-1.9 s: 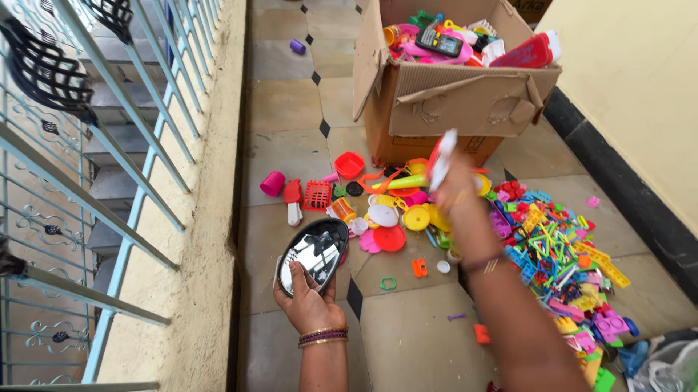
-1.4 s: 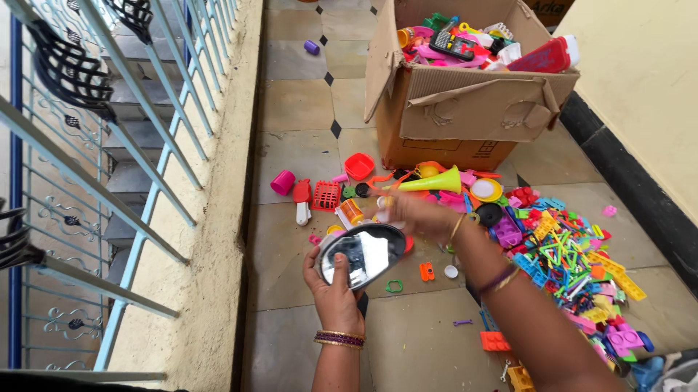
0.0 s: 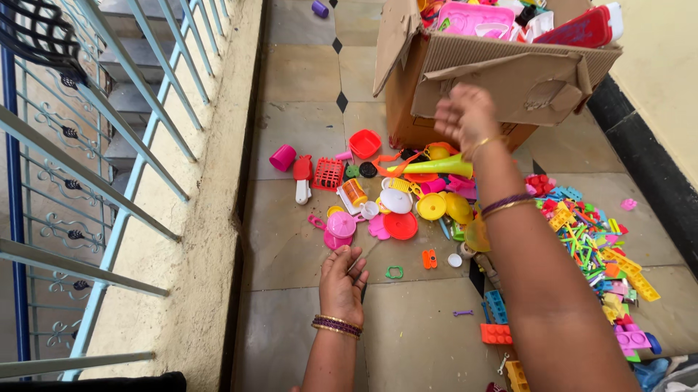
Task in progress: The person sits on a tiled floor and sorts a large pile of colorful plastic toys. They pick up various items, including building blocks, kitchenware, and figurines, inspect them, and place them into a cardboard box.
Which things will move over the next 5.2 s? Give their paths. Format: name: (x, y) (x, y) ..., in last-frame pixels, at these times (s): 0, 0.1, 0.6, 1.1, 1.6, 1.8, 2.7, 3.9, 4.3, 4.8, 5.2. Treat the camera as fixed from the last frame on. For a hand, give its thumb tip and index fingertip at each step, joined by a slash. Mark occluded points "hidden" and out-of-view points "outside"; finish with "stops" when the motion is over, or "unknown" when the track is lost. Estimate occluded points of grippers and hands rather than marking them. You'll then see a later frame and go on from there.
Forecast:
round red toy plate: (400, 225) (400, 225) (390, 239) (405, 277) (356, 273) (356, 269) (317, 262) (414, 278) (391, 272) (371, 272) (377, 266)
round white toy plate: (396, 200) (396, 200) (396, 200) (396, 200) (407, 220) (411, 213) (329, 270) (451, 292) (432, 285) (408, 282) (416, 279)
small yellow disc with sticker: hidden hidden hidden (390, 222) (390, 222) (390, 222) (397, 224) (434, 289) (404, 273) (384, 272) (387, 283)
yellow toy frying pan: (431, 206) (431, 206) (429, 232) (436, 248) (436, 248) (436, 248) (436, 248) (436, 248) (436, 248) (447, 252) (396, 260)
left hand: (346, 249)/(346, 247) (344, 250)/(344, 247) (347, 251)/(346, 249) (384, 263)/(381, 263) (335, 250)/(347, 238) (340, 247)/(344, 240) (329, 250)/(317, 255) (420, 278)/(414, 266) (408, 270)/(388, 258) (389, 265)/(369, 262) (378, 259)/(378, 257)
right hand: (457, 93)/(459, 90) (415, 147)/(418, 145) (396, 250)/(387, 219) (407, 293)/(407, 270) (415, 233)/(406, 208) (430, 214)/(428, 204) (399, 226)/(401, 205) (429, 309)/(433, 274) (440, 294)/(454, 251) (433, 295)/(441, 267) (405, 308)/(405, 287)

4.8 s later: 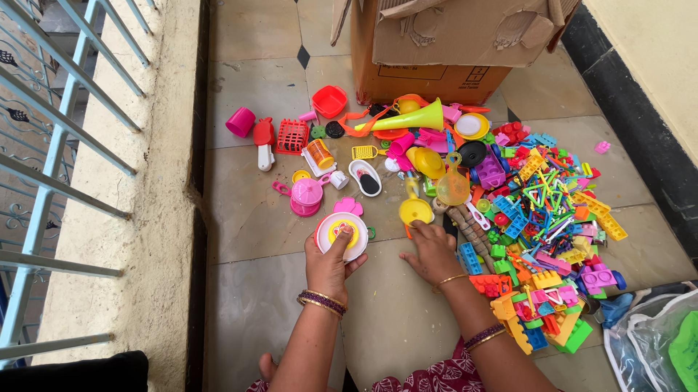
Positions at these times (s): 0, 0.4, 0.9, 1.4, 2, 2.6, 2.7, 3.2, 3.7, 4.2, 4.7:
round red toy plate: (324, 234) (328, 228) (320, 231) (340, 236) (368, 260) outside outside hidden hidden hidden hidden
round white toy plate: (341, 236) (343, 233) (334, 240) (352, 249) (383, 272) outside outside hidden hidden hidden hidden
small yellow disc with sticker: (344, 234) (346, 246) hidden hidden (378, 263) outside hidden hidden hidden hidden hidden
yellow toy frying pan: (416, 212) (357, 222) (345, 233) (366, 242) (393, 241) outside outside outside stops
left hand: (348, 227)/(331, 226) (335, 222)/(340, 221) (344, 232)/(329, 229) (364, 242)/(350, 234) (359, 239)/(351, 236) (338, 227)/(331, 226) (336, 225)/(329, 225) (331, 229)/(323, 227) (335, 233)/(328, 232) (335, 234)/(327, 231) (325, 240)/(317, 235)
right hand: (402, 256)/(409, 228) (365, 269)/(364, 248) (396, 250)/(399, 225) (400, 233)/(397, 225) (387, 256)/(388, 239) outside outside (365, 199)/(368, 193) (392, 206)/(400, 188) (437, 230)/(447, 210) (440, 231)/(445, 220)

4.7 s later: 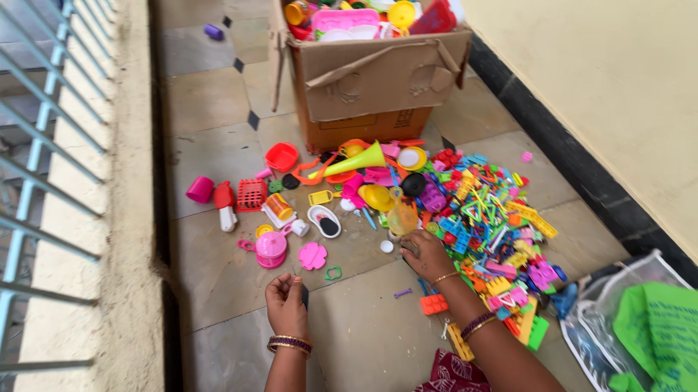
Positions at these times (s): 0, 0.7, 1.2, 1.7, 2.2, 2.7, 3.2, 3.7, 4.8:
yellow-green toy horn: (359, 161) (359, 161) (352, 155) (361, 166) (365, 179) (369, 178) (354, 224) (364, 279) (364, 279)
magenta toy cup: (201, 189) (201, 189) (279, 180) (306, 190) (295, 219) (323, 270) stops
red lattice toy basket: (251, 195) (251, 195) (311, 192) (310, 222) stops
red square toy bowl: (281, 157) (281, 157) (281, 157) (281, 157) (279, 144) (295, 216) (308, 217) stops
red and white toy: (226, 204) (250, 194) (301, 204) (297, 274) stops
pink toy pot with lid: (270, 248) (270, 248) (291, 235) (279, 250) stops
white tray with orange jar: (278, 209) (278, 209) (331, 216) (352, 253) stops
yellow domed toy lid: (376, 197) (393, 198) hidden hidden hidden hidden hidden (413, 242) (413, 242)
small yellow toy cup: (353, 150) (353, 150) (353, 150) (336, 156) (327, 171) (318, 185) (328, 197) (329, 233) (329, 233)
small pink toy goblet: (263, 173) (263, 173) (263, 173) (263, 173) (263, 173) (263, 173) (317, 166) (321, 167) hidden
black toy pan: (413, 184) (413, 184) (413, 184) (413, 184) (413, 184) (413, 184) (413, 184) (413, 184) (402, 199)
small pink toy block: hidden (398, 143) (398, 143) (398, 143) (398, 143) (398, 143) (398, 143) (398, 143) (312, 160)
left hand: (296, 279)/(289, 275) (269, 192)/(237, 172) (314, 203)/(304, 187) (295, 194)/(283, 182) (290, 193)/(267, 182) (292, 196)/(267, 179) (321, 179)/(311, 180) (336, 169)/(320, 149) (279, 213)/(261, 205)
right hand: (401, 251)/(404, 240) (393, 213)/(392, 196) (345, 172)/(350, 150) (334, 190)/(335, 167) (279, 172)/(277, 146) (308, 226)/(309, 220) (322, 183)/(327, 173) (399, 133)/(417, 118) (308, 172)/(314, 152)

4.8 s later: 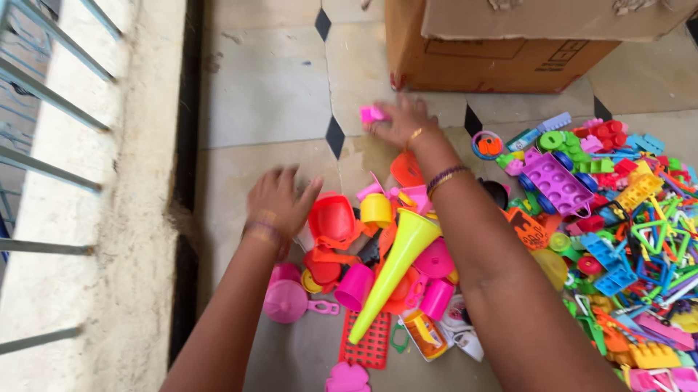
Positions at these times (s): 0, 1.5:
pink toy pot with lid: (286, 299) (348, 386)
black toy pan: (493, 194) (513, 271)
left hand: (316, 185)/(293, 168) (321, 356)/(316, 334)
right hand: (365, 131)/(378, 103) outside

